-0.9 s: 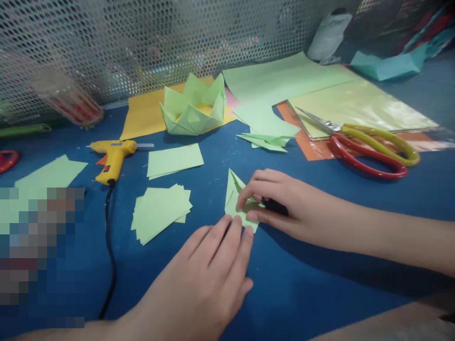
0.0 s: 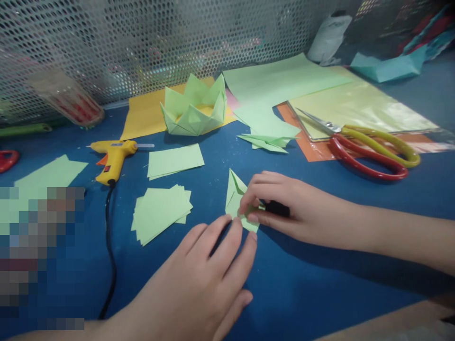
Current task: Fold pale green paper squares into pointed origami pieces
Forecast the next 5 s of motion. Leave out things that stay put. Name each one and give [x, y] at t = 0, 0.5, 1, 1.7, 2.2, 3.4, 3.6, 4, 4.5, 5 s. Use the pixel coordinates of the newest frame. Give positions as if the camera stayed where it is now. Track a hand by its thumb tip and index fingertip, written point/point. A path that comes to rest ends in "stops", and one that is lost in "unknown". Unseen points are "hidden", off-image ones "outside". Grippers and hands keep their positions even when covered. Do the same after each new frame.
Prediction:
pointed pale green origami piece: [239, 202] [241, 205] [250, 216] [251, 217] [243, 219] [241, 222] [241, 221] [240, 221] [241, 222] [246, 223]
left hand: [254, 285]/[254, 238] [257, 296]/[266, 248] [246, 266]/[246, 241] [242, 261]/[244, 244] [231, 233]/[232, 243] [234, 291]/[242, 252] [232, 286]/[242, 250] [227, 283]/[243, 253] [247, 298]/[261, 264] [247, 289]/[263, 261]
right hand: [250, 212]/[245, 218] [268, 213]/[259, 214] [272, 245]/[266, 244] [269, 246]/[272, 253] [251, 229]/[256, 239] [250, 230]/[258, 239] [249, 229]/[259, 238] [251, 227]/[254, 229] [248, 226]/[255, 227] [261, 216]/[255, 221]

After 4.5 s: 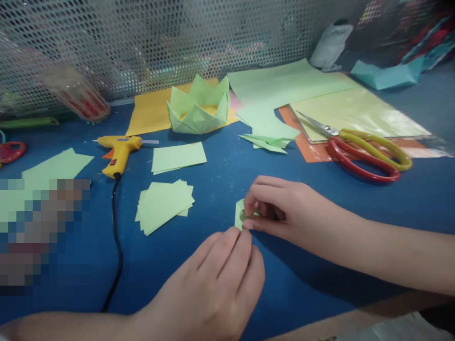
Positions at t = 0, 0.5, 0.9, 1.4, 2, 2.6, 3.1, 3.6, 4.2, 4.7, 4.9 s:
pointed pale green origami piece: [241, 214] [246, 215] [250, 215] [255, 214] [264, 226] [263, 232] [262, 234] [263, 233] [263, 234] [264, 234] [267, 232]
left hand: [245, 280]/[258, 253] [245, 272]/[261, 250] [245, 275]/[260, 254] [243, 273]/[260, 250] [238, 275]/[257, 252] [242, 281]/[257, 253] [244, 284]/[255, 253] [240, 274]/[255, 249] [242, 272]/[253, 249] [237, 265]/[254, 247] [240, 265]/[253, 247]
right hand: [248, 218]/[254, 220] [260, 210]/[254, 214] [271, 211]/[255, 211] [249, 201]/[235, 194] [254, 216]/[250, 221] [256, 224]/[251, 230] [260, 229]/[262, 233] [263, 226]/[276, 234] [266, 232]/[265, 233] [267, 230]/[267, 237] [270, 229]/[254, 235]

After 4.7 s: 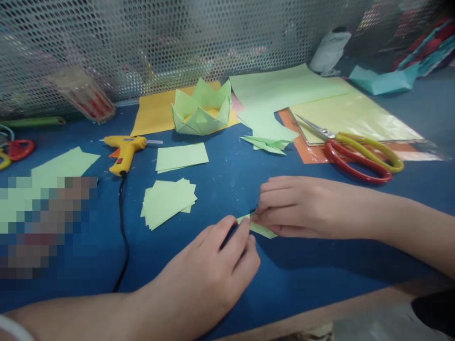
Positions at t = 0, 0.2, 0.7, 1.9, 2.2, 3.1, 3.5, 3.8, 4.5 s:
pointed pale green origami piece: [262, 228] [264, 227] [266, 225] [243, 211] [241, 211] stops
left hand: [236, 256]/[252, 241] [239, 256]/[251, 240] [238, 258]/[253, 238] [228, 222]/[231, 230] [223, 222]/[231, 229] [221, 231]/[228, 227] [219, 237]/[226, 227] [221, 243]/[227, 229] [214, 233]/[223, 234]
right hand: [264, 224]/[264, 232] [267, 223]/[252, 229] [275, 217]/[268, 222] [249, 221]/[251, 227] [249, 218]/[251, 229] [244, 216]/[257, 222] [244, 214]/[258, 220] [244, 215]/[259, 221] [246, 213]/[253, 215]

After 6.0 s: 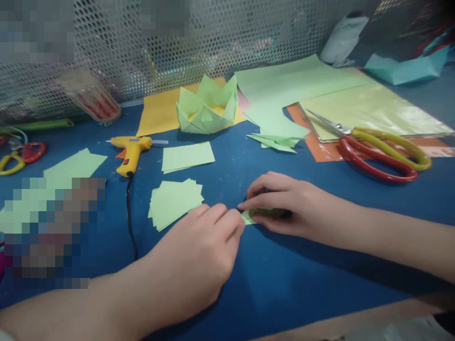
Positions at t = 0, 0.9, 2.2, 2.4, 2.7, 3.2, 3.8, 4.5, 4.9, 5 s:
pointed pale green origami piece: [252, 216] [251, 220] [255, 224] [253, 224] [253, 223] [256, 224] [265, 221] [264, 222] stops
left hand: [233, 240]/[240, 233] [233, 216]/[241, 222] [227, 224]/[228, 239] [227, 226]/[228, 241] [235, 244]/[239, 236] [230, 239]/[241, 228] [229, 235]/[237, 234] [235, 242]/[250, 220] [236, 240]/[247, 225] [234, 241]/[244, 226]
right hand: [257, 215]/[241, 213] [250, 212]/[248, 214] [260, 220]/[252, 223] [262, 223]/[254, 224] [259, 222]/[266, 224] [261, 222]/[248, 214] [272, 213]/[258, 217] [278, 222]/[267, 225] [275, 222]/[262, 225] [275, 221]/[270, 228]

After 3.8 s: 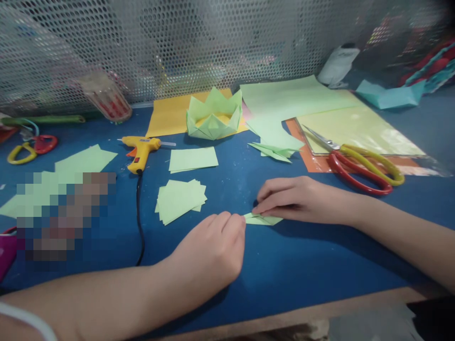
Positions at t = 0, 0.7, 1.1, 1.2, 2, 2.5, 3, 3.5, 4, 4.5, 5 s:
pointed pale green origami piece: [262, 219] [260, 219] [258, 221] [258, 220] [262, 218] [259, 185] [263, 170] [265, 151] [271, 154] stops
small pale green paper sheet: [193, 158] [193, 158] [193, 158] [193, 158] [193, 158] [193, 158] [199, 157] [198, 160] [233, 196] [236, 218] [244, 216]
left hand: [230, 228]/[236, 230] [236, 235]/[249, 218] [237, 234]/[246, 223] [234, 234]/[243, 224] [221, 233]/[236, 224] [209, 207]/[211, 213] [186, 172]/[188, 148] [192, 175]/[190, 164] [209, 199]/[207, 215] [250, 264]/[262, 240] [259, 260]/[251, 230]
right hand: [267, 213]/[256, 216] [272, 220]/[262, 223] [270, 220]/[258, 223] [270, 219]/[265, 226] [272, 225]/[276, 221] [274, 184]/[276, 193] [263, 177]/[255, 170] [270, 167]/[262, 166] [261, 212]/[251, 183] [260, 223]/[266, 230] [257, 210]/[275, 223]

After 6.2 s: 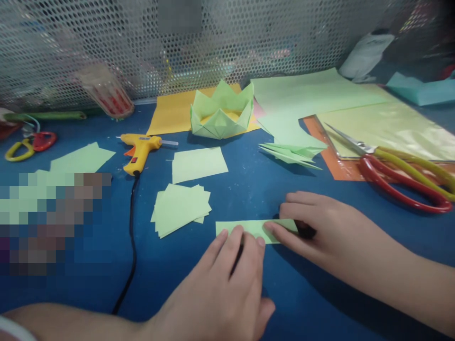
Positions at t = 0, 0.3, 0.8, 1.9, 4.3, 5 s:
small pale green paper sheet: [255, 231] [255, 232] [257, 233] [280, 269] [259, 268] [271, 283]
left hand: [271, 292]/[263, 246] [270, 291]/[256, 252] [269, 298]/[246, 255] [263, 279]/[258, 241] outside unknown
right hand: [270, 222]/[299, 238] [273, 225]/[267, 231] [305, 239]/[306, 257] [282, 277]/[244, 223] [279, 255]/[261, 250] [276, 290]/[269, 267]

